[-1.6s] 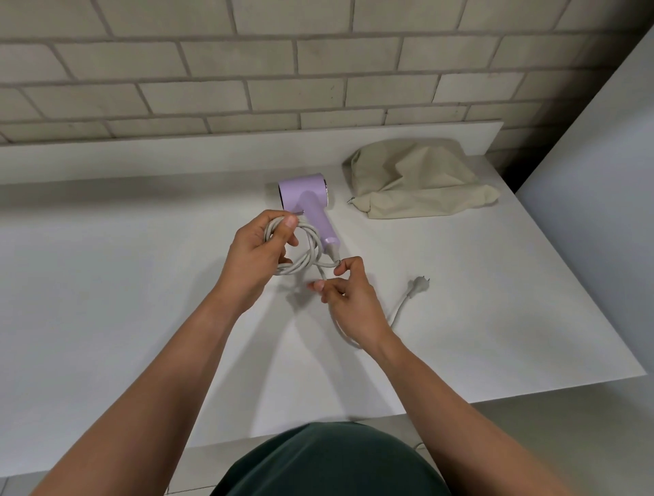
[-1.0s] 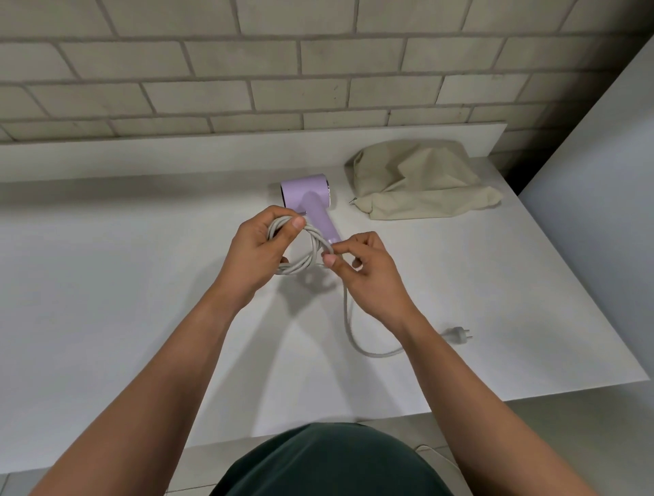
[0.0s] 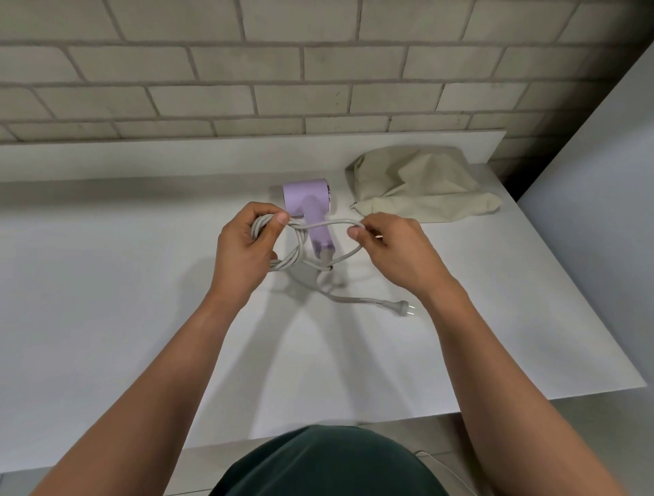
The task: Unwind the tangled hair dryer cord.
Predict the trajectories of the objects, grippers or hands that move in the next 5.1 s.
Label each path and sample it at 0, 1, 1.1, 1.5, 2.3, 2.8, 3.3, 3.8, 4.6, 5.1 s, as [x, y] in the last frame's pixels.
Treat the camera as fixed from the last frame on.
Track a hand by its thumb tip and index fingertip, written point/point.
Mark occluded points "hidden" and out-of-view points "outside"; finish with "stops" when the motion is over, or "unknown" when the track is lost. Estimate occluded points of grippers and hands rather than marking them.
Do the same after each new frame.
purple hair dryer with grey cord: [316, 220] [315, 220] [315, 220] [315, 215] [311, 223] [315, 221] [318, 211] [309, 197] [308, 199] [318, 216]
left hand: [284, 213]/[285, 217] [288, 219]/[302, 231] [280, 215]/[299, 226] [284, 210]/[288, 211] [309, 249]/[302, 262] [291, 191]/[299, 201] [316, 225]/[316, 228] [322, 250]/[337, 247] [313, 247]/[329, 238] [307, 227]/[315, 223]
right hand: [356, 230]/[358, 241] [363, 253]/[357, 265] [350, 266]/[345, 272] [315, 255]/[337, 260] [296, 280]/[295, 271] [313, 257]/[308, 270] [327, 263]/[319, 269] [336, 270]/[329, 274] [329, 266]/[322, 255] [340, 261]/[331, 254]

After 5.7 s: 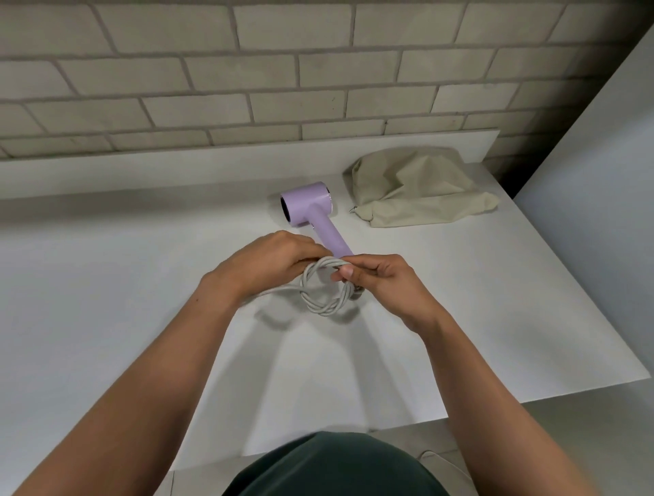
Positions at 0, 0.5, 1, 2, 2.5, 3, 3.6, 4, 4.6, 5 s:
left hand: [321, 262]/[338, 264] [303, 251]/[320, 253] [320, 262]/[332, 265] [303, 241]/[311, 238] [291, 248]/[300, 248] [301, 292]/[314, 297] [331, 319]/[343, 273] [352, 302]/[356, 295] [358, 268]/[350, 261] [344, 278]/[355, 258]
right hand: [345, 267]/[334, 265] [346, 264]/[332, 260] [345, 285]/[335, 265] [347, 279]/[340, 266] [345, 276]/[349, 283] [365, 261]/[364, 263] [367, 271]/[356, 276] [371, 273]/[357, 278] [375, 287]/[376, 265] [385, 270]/[385, 262]

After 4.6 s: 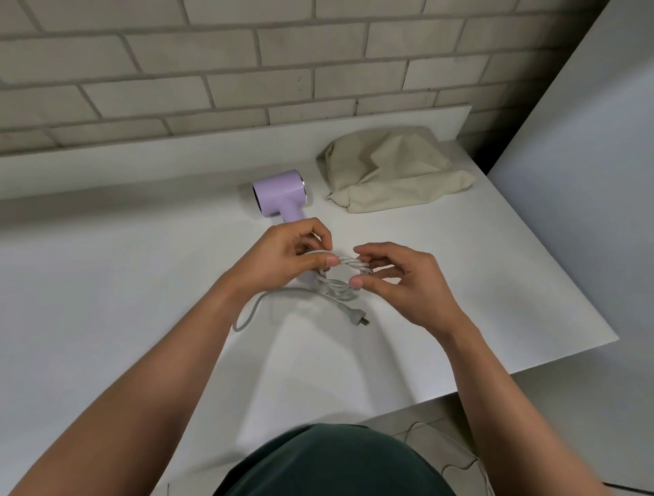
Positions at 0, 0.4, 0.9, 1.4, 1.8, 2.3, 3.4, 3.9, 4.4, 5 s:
purple hair dryer with grey cord: [292, 213] [295, 215] [297, 218] [294, 221] [295, 227] [297, 229] [293, 220] [295, 225] stops
left hand: [337, 259]/[328, 253] [323, 271]/[333, 249] [327, 258]/[342, 262] [337, 258]/[328, 251] [333, 265]/[338, 256] [325, 263]/[337, 262] [327, 248]/[335, 251] [334, 257]/[336, 261] [336, 259]/[338, 266] [337, 267]/[337, 265]
right hand: [355, 278]/[355, 255] [364, 259]/[364, 251] [363, 259]/[365, 252] [361, 253]/[356, 242] [344, 268]/[349, 267] [377, 235]/[379, 225] [360, 247]/[340, 226] [360, 222]/[359, 213] [372, 231]/[346, 201] [369, 214]/[370, 211]

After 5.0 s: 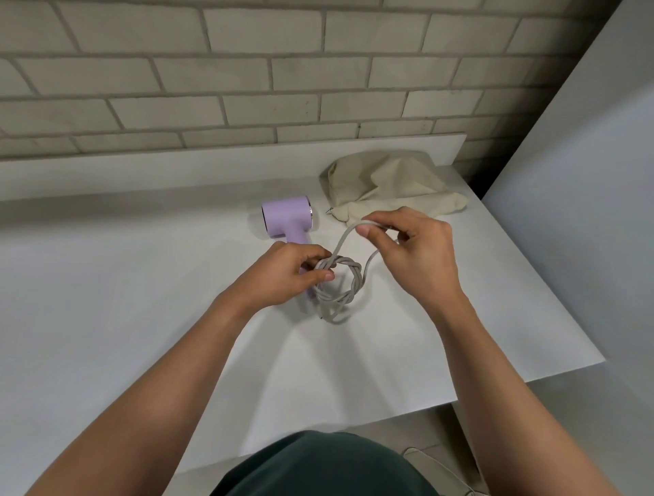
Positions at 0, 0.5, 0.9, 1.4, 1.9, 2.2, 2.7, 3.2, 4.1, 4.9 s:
left hand: [333, 273]/[333, 272] [333, 271]/[335, 272] [330, 275]/[326, 278] [329, 282]/[328, 279] [327, 273]/[328, 271] [310, 267]/[314, 268] [313, 268]/[322, 276] [323, 295]/[329, 293] [328, 335]/[331, 319] [301, 290]/[299, 282]
right hand: [363, 224]/[364, 222] [345, 259]/[333, 249] [358, 228]/[355, 223] [341, 248]/[337, 249] [338, 252]/[335, 255] [380, 232]/[376, 228] [384, 306]/[384, 304] [370, 294]/[359, 272] [329, 304]/[335, 309] [337, 282]/[328, 283]

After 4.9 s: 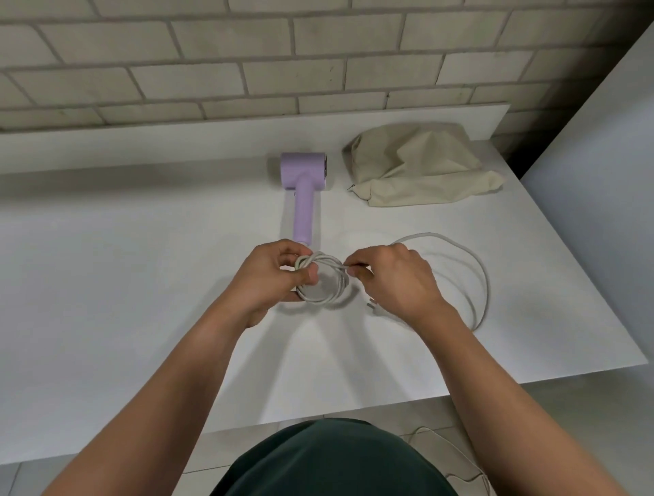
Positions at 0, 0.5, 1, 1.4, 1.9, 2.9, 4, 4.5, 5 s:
purple hair dryer with grey cord: [305, 199] [308, 194] [312, 194] [312, 191] [308, 192] [312, 186] [316, 183] [315, 174] [318, 181]
left hand: [316, 270]/[314, 261] [319, 262]/[314, 249] [323, 248]/[328, 255] [312, 219]/[307, 221] [314, 239]/[310, 241] [278, 196]/[269, 204] [272, 191]/[278, 187] [330, 225]/[332, 204] [277, 171]/[269, 182]
right hand: [353, 264]/[345, 263] [355, 260]/[350, 257] [338, 263]/[341, 257] [335, 257]/[331, 239] [327, 254]/[324, 245] [334, 243]/[322, 229] [343, 239]/[333, 226] [346, 237]/[337, 229] [359, 231]/[345, 219]

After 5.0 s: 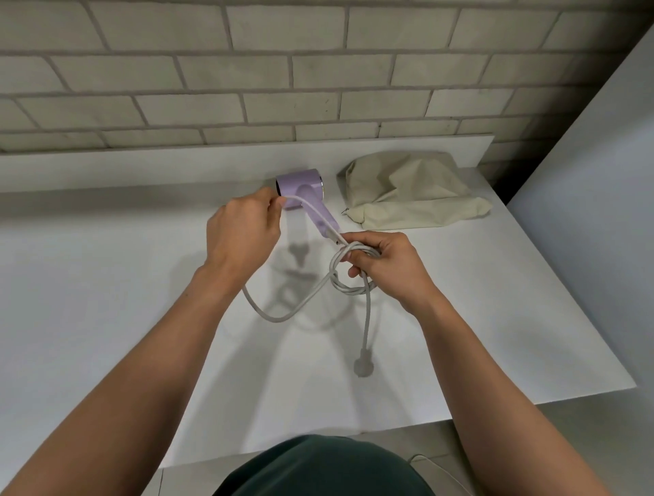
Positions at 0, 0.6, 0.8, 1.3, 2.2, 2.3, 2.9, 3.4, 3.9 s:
left hand: [274, 197]/[266, 206] [333, 235]/[323, 240] [297, 210]/[291, 218] [336, 243]/[339, 223] [299, 211]/[309, 195] [310, 221]/[322, 200] [296, 218]/[299, 216] [306, 274]/[312, 276] [342, 304]/[352, 267]
right hand: [352, 255]/[339, 243] [346, 255]/[337, 239] [352, 256]/[343, 239] [355, 261]/[345, 247] [355, 262]/[345, 248] [356, 264]/[345, 249] [360, 250]/[351, 239] [363, 247]/[360, 243] [365, 250]/[364, 249]

